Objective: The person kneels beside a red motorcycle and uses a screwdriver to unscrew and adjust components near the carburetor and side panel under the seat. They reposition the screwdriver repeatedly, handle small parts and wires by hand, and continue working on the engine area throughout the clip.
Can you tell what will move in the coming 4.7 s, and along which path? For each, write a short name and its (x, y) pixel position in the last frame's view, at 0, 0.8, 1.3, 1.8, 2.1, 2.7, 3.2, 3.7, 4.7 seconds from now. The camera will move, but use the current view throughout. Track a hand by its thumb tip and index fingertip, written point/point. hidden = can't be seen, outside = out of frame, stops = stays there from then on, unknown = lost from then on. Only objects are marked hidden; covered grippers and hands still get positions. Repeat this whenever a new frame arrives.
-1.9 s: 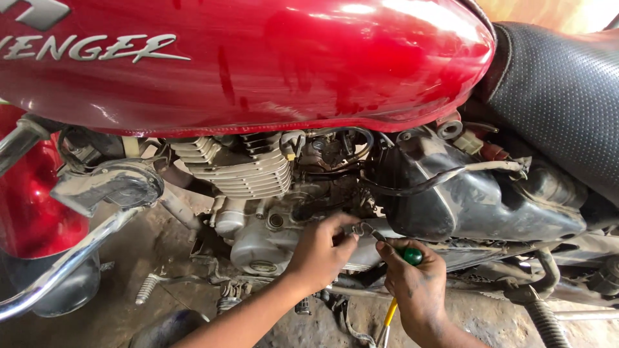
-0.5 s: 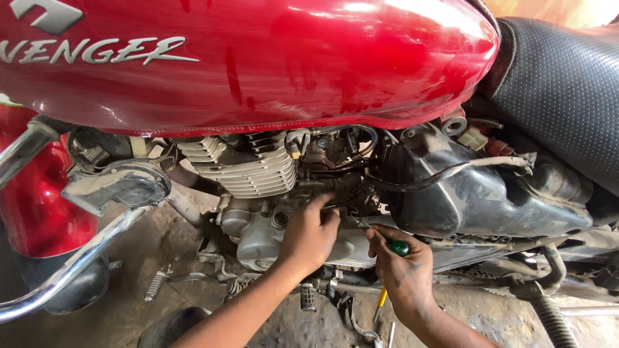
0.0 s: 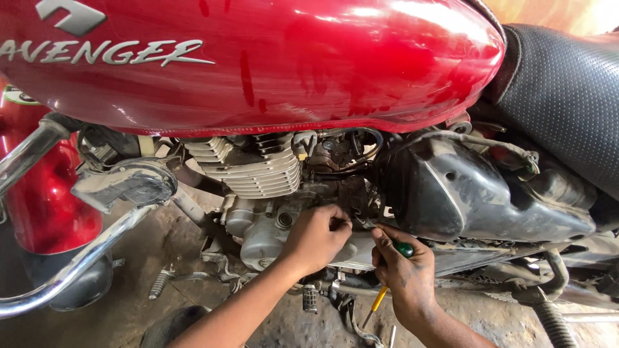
green-handled screwdriver with yellow shaft: (393, 269) (393, 269) (394, 252) (396, 253) (403, 256) (387, 280) (369, 286) stops
black sleeved wiring harness: (426, 135) (429, 157) (429, 138) (422, 125) (425, 143) (423, 160) (427, 226) (412, 170) (417, 166)
left hand: (350, 226)/(347, 223) (350, 235)/(343, 210) (347, 239)/(345, 221) (357, 227)/(345, 215) (356, 226)/(347, 214) (370, 217)/(361, 210) (359, 210)/(367, 191) (365, 222)/(356, 217) (352, 210)/(348, 211)
right hand: (375, 234)/(369, 230) (377, 232)/(372, 231) (374, 234)/(374, 246) (376, 234)/(373, 237) (386, 232)/(382, 232) (382, 225)/(379, 218) (367, 227)/(363, 226) (368, 226)/(369, 213) (366, 226)/(379, 202)

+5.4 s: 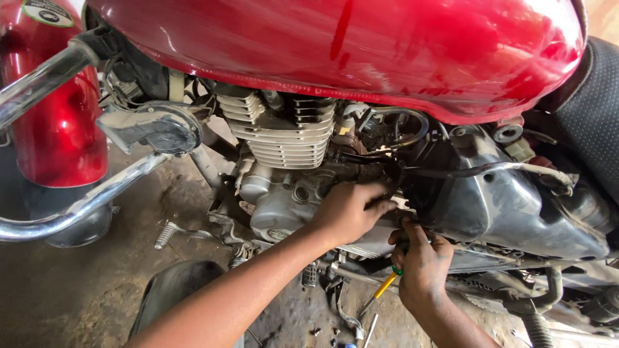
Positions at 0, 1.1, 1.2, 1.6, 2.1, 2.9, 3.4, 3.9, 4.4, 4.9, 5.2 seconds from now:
green-handled screwdriver with yellow shaft: (391, 278) (394, 279) (390, 281) (406, 254) (389, 287) (406, 248) (407, 245) (409, 247) (409, 248) (387, 276) (392, 278)
black sleeved wiring harness: (462, 173) (463, 153) (464, 160) (461, 180) (468, 169) (472, 162) (472, 154) (470, 162) (475, 167) (467, 185) (468, 181)
left hand: (391, 200)/(390, 192) (397, 213)/(381, 208) (392, 207)/(383, 202) (399, 196)/(390, 188) (395, 209)/(385, 196) (402, 211)/(391, 202) (402, 218)/(402, 219) (403, 208)/(399, 227) (401, 198)/(389, 197) (398, 202)/(394, 192) (396, 204)/(388, 202)
right hand: (409, 220)/(403, 227) (405, 220)/(398, 212) (404, 223)/(400, 210) (390, 238)/(412, 205) (391, 234)/(421, 202) (389, 241)/(421, 202) (391, 238)/(418, 196) (390, 233)/(420, 197) (389, 232)/(424, 198) (396, 233)/(416, 200) (405, 231)/(415, 200)

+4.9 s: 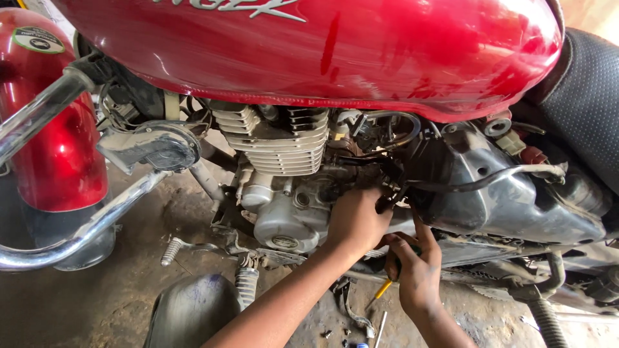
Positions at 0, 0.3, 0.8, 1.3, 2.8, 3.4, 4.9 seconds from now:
green-handled screwdriver with yellow shaft: (388, 283) (393, 285) (388, 289) (387, 287) (405, 289) (406, 290) (364, 270)
black sleeved wiring harness: (459, 188) (459, 183) (462, 178) (463, 180) (461, 142) (456, 133) (450, 201)
left hand: (392, 209)/(388, 199) (391, 211)/(383, 209) (384, 205)/(372, 203) (386, 205)/(382, 208) (398, 223)/(399, 209) (391, 218)/(389, 203) (378, 201)/(383, 188)
right hand: (393, 240)/(411, 204) (401, 237)/(410, 205) (404, 239)/(399, 219) (402, 237)/(395, 221) (414, 229)/(401, 238) (408, 229)/(400, 233) (394, 249)/(393, 230)

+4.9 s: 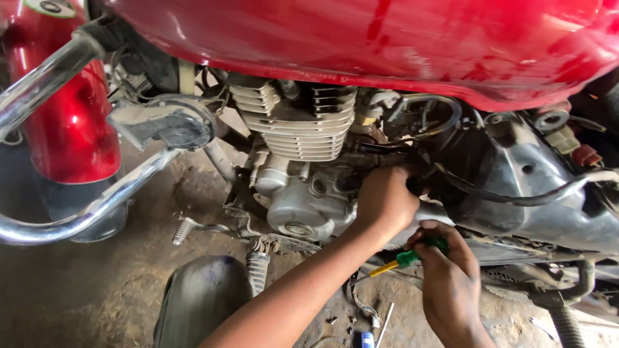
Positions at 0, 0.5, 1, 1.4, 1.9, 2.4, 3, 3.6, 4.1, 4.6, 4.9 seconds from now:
green-handled screwdriver with yellow shaft: (391, 265) (429, 326) (440, 327) (447, 327) (466, 304) (481, 261) (412, 298) (409, 248) (404, 236) (404, 237) (392, 236)
black sleeved wiring harness: (493, 196) (490, 194) (479, 191) (478, 187) (480, 176) (477, 173) (478, 137) (495, 154) (491, 116) (489, 113) (486, 116)
left hand: (409, 192)/(415, 178) (409, 197)/(411, 184) (417, 193)/(407, 173) (404, 196)/(401, 171) (402, 198)/(398, 195) (398, 187)/(387, 176) (404, 195)/(393, 195) (395, 192)/(391, 192) (407, 196)/(396, 187) (407, 199)/(399, 191) (404, 204)/(397, 196)
right hand: (426, 245)/(425, 224) (499, 321)/(489, 324) (477, 335)/(449, 336) (523, 326)/(487, 306) (546, 341)/(529, 316) (535, 334)/(521, 281) (402, 307)/(405, 314) (396, 250)/(389, 252) (379, 233)/(380, 218) (379, 231)/(387, 215) (373, 234)/(377, 225)

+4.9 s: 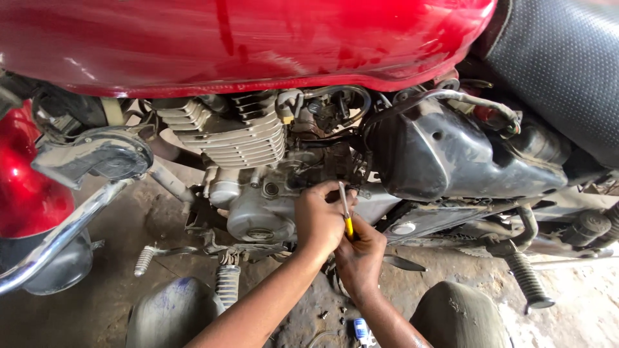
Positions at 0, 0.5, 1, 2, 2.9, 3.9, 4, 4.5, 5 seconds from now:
green-handled screwdriver with yellow shaft: (349, 225) (385, 237) (384, 226) (419, 220) (417, 236) (412, 241) (412, 239) (415, 238) (419, 229)
black sleeved wiring harness: (406, 103) (406, 90) (408, 91) (398, 90) (421, 134) stops
left hand: (354, 194)/(347, 187) (358, 193)/(353, 190) (363, 199)/(354, 192) (364, 193)/(358, 191) (367, 197)/(371, 193) (366, 194)/(373, 192) (365, 197)/(373, 194) (365, 196)/(375, 195) (366, 194)/(373, 190)
right hand: (333, 227)/(335, 218) (365, 220)/(372, 212) (374, 213)/(380, 200) (380, 209)/(373, 204) (380, 214)/(391, 206) (381, 214)/(382, 203) (381, 214)/(386, 203) (386, 211)/(389, 201) (389, 209)/(382, 207)

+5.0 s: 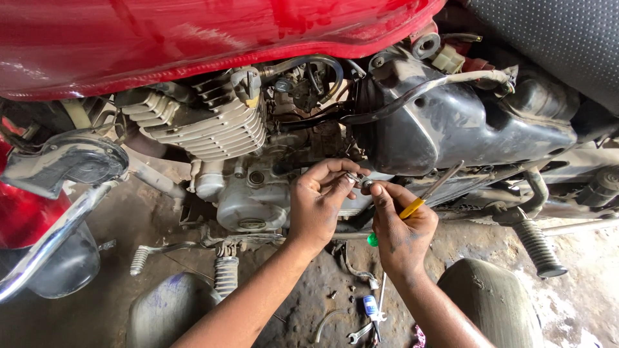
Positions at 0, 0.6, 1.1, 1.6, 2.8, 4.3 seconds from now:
green-handled screwdriver with yellow shaft: (412, 208) (413, 203) (414, 198) (409, 196) (404, 196) (409, 202)
black sleeved wiring harness: (404, 99) (398, 100) (400, 96) (412, 121) (388, 64) (391, 62)
small strip of black tape: (368, 185) (367, 185) (360, 175) (358, 171) (351, 171) (360, 179)
left hand: (350, 175)/(358, 169) (355, 184)/(362, 173) (338, 170)/(324, 134) (319, 160)/(317, 146) (340, 174)/(331, 158) (328, 167)/(333, 149)
right hand: (378, 189)/(371, 187) (375, 188)/(370, 188) (363, 184)/(368, 186) (363, 176)/(369, 182) (356, 176)/(361, 184) (363, 187)/(368, 184)

